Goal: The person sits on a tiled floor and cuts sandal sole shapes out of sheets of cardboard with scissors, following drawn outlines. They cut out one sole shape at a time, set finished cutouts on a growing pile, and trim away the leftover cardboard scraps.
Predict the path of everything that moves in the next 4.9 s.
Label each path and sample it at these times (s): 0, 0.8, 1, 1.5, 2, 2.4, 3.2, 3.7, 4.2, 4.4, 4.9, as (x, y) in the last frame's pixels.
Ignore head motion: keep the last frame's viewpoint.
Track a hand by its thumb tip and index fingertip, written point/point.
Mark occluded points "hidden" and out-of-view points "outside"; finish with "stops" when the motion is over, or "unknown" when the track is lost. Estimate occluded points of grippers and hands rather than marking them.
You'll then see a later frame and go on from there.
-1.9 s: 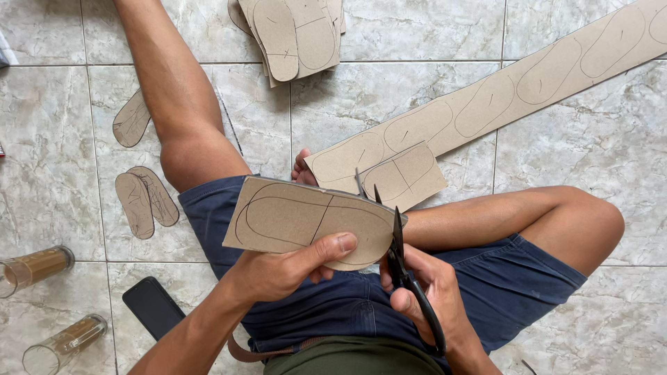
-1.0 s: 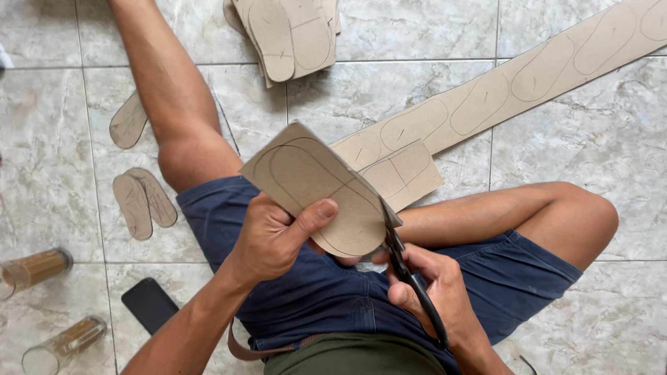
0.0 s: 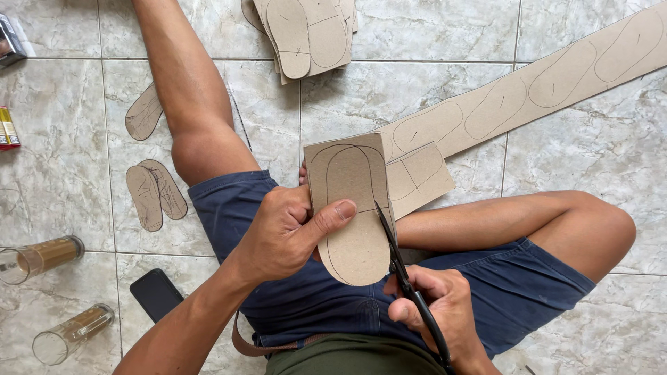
black scissors: (402, 271) (411, 287) (415, 288) (425, 297) (418, 283) (410, 277) (408, 279) (423, 274) (410, 268) (411, 269) (410, 275)
cardboard sole piece with double outline: (351, 210) (369, 236) (373, 237) (383, 258) (385, 276) (372, 289) (342, 301) (337, 257) (326, 257) (322, 249) (321, 255)
long curved cardboard scrap: hidden hidden hidden hidden hidden (367, 175) (367, 164) (363, 150) (351, 148) (339, 147) (371, 135)
left hand: (347, 209)/(346, 228) (364, 231)/(370, 246) (370, 232)/(374, 244) (375, 230)/(379, 237) (373, 226)/(379, 228) (369, 238)/(380, 232) (372, 249)/(384, 250) (374, 222)/(377, 186) (369, 239)/(393, 240) (362, 233)/(381, 239) (363, 243)/(373, 242)
right hand: (390, 309)/(392, 295) (384, 295)/(387, 282) (386, 292)/(386, 277) (386, 290)/(387, 270) (378, 292)/(383, 263) (385, 287)/(385, 267) (386, 305)/(396, 294) (399, 303)/(399, 277) (401, 302)/(388, 263) (403, 304)/(386, 269) (407, 307)/(388, 270)

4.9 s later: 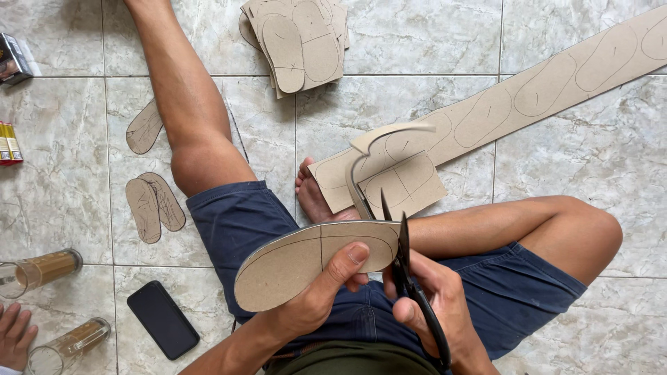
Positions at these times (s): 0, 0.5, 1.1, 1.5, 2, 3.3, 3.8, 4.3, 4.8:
black scissors: (404, 279) (404, 277) (398, 274) (401, 281) (432, 245) (354, 214) (351, 241) (384, 161) (246, 171)
cardboard sole piece with double outline: (317, 260) (305, 241) (311, 225) (316, 219) (368, 242) (290, 217) (235, 228) (307, 204) (179, 177)
long curved cardboard scrap: (363, 144) (392, 144) (387, 169) (385, 217) (305, 195) stops
left hand: (358, 248)/(367, 247) (349, 243)/(355, 246) (351, 246)/(346, 248) (345, 243)/(348, 243) (353, 238)/(359, 196) (270, 222)/(282, 208) (256, 248)/(252, 240) (317, 230)/(323, 210) (148, 214)/(152, 199)
right hand: (401, 310)/(383, 276) (396, 314)/(380, 282) (400, 322)/(382, 288) (384, 314)/(406, 305) (389, 275)/(388, 248) (355, 236)/(347, 224) (357, 281)/(356, 258) (332, 189)/(331, 186) (223, 201)/(228, 194)

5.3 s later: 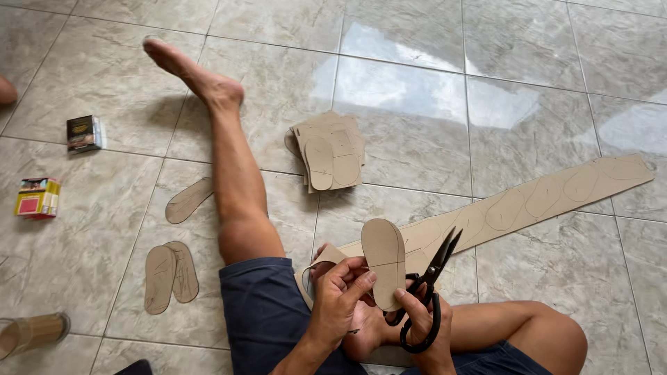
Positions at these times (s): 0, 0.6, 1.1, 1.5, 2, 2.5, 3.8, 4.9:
black scissors: (429, 279) (477, 244) (437, 266) (448, 267) (467, 299) (432, 281) (279, 261) (404, 314)
cardboard sole piece with double outline: (385, 264) (419, 200) (392, 166) stops
cardboard sole piece with single outline: (407, 275) (407, 275) (407, 275) (398, 277) (347, 220) (384, 269) (229, 287) (388, 220)
long curved cardboard scrap: (328, 256) (328, 256) (368, 270) (357, 267) (343, 263) stops
left hand: (372, 273)/(376, 261) (331, 280)/(329, 264) (342, 287)/(348, 260) (359, 300)/(356, 284) (331, 255)/(336, 250) (363, 255)/(364, 243) (176, 322)/(188, 304) (384, 260)/(385, 263)
right hand: (402, 292)/(396, 289) (431, 234)/(431, 223) (420, 273)/(438, 274) (424, 271)/(429, 267) (444, 311)/(438, 308) (410, 291)/(406, 291) (271, 282)/(273, 284) (411, 334)/(383, 310)

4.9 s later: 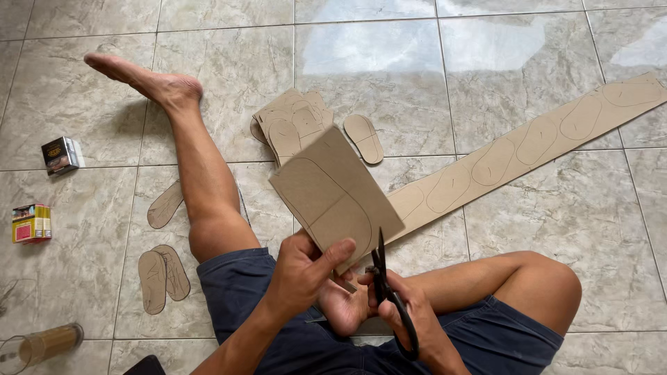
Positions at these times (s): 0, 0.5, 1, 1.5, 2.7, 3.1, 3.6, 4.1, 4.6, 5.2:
black scissors: (384, 286) (392, 307) (396, 314) (397, 316) (399, 332) (404, 336) (412, 339) (409, 343) (403, 338) (397, 333)
cardboard sole piece with single outline: (337, 198) (344, 220) (349, 236) (354, 243) (355, 288) (365, 310) (371, 320) (366, 309) (366, 333) (348, 346)
rectangular cardboard offcut: hidden hidden hidden hidden (373, 248) (379, 253) (390, 259) (367, 239) stops
left hand: (346, 238)/(353, 239) (346, 255)/(355, 264) (347, 265)/(355, 273) (346, 273)/(358, 278) (344, 272)/(350, 282) (348, 276)/(359, 281) (355, 281)/(372, 281) (353, 270)/(366, 270) (361, 289)/(374, 283) (358, 296)/(369, 300)
right hand: (386, 306)/(366, 284) (389, 327)/(372, 290) (381, 336)/(381, 318) (386, 343)/(384, 323) (388, 339)/(389, 336) (376, 345)/(381, 323) (383, 334)/(380, 314) (379, 340)/(374, 303) (375, 341)/(373, 307) (377, 345)/(370, 317)

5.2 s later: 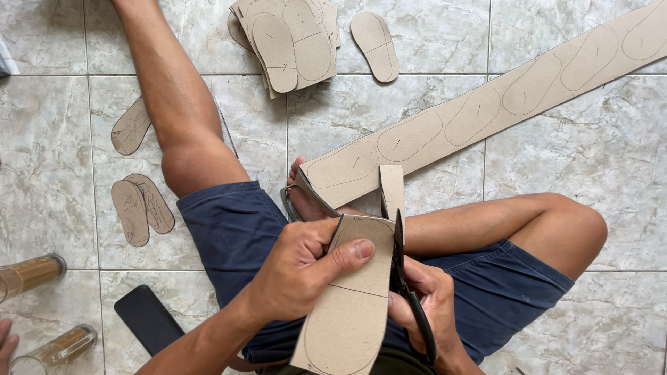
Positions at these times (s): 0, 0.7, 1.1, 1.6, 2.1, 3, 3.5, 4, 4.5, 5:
black scissors: (401, 279) (397, 278) (405, 265) (398, 276) (394, 274) (393, 279) (389, 279) (393, 286) (406, 298) (412, 299)
cardboard sole piece with single outline: (349, 292) (324, 297) (318, 239) (307, 255) (302, 243) (303, 212) (319, 204) (335, 224) (353, 242) (364, 266)
left hand: (366, 247)/(377, 249) (360, 259)/(369, 272) (387, 272)/(375, 228) (350, 239)/(363, 230) (343, 239)/(349, 228) (349, 243)/(350, 235) (336, 220)/(340, 225) (347, 237)/(351, 243) (357, 244)/(366, 253) (351, 243)/(364, 248)
right hand: (380, 291)/(372, 261) (380, 304)/(379, 285) (396, 298)/(382, 263) (390, 304)/(370, 262) (390, 308)/(369, 275) (394, 320)/(373, 284) (383, 317)/(375, 291) (371, 307)/(380, 301) (376, 303)/(374, 285) (377, 297)/(372, 279)

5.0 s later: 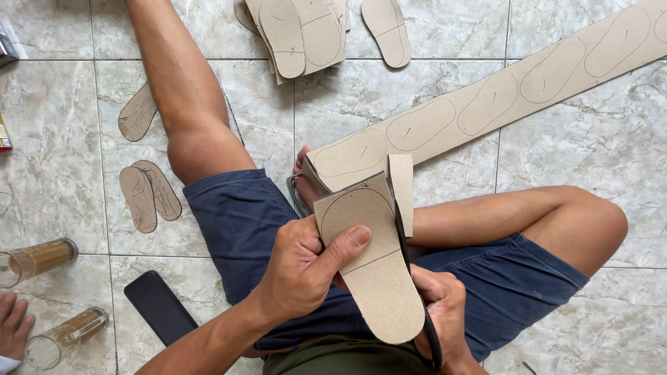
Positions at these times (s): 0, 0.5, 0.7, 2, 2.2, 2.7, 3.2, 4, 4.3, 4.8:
black scissors: (418, 292) (406, 277) (408, 277) (401, 266) (404, 266) (401, 271) (399, 271) (397, 276) (402, 280) (440, 246)
cardboard sole piece with single outline: (370, 258) (366, 279) (364, 289) (324, 243) (324, 247) (316, 244) (307, 235) (308, 234) (306, 228) (389, 233)
left hand: (357, 235)/(370, 240) (362, 248)/(371, 258) (363, 254)/(370, 266) (353, 229)/(364, 207) (353, 232)/(365, 208) (349, 234)/(360, 231) (345, 237)/(352, 243) (342, 251)/(340, 256) (334, 247)/(337, 246) (353, 212)/(367, 180)
right hand: (383, 289)/(378, 271) (387, 289)/(382, 273) (388, 292)/(379, 268) (390, 297)/(373, 256) (396, 305)/(376, 263) (396, 305)/(376, 268) (393, 309)/(378, 279) (393, 328)/(390, 300) (400, 321)/(409, 311) (399, 264)/(399, 246)

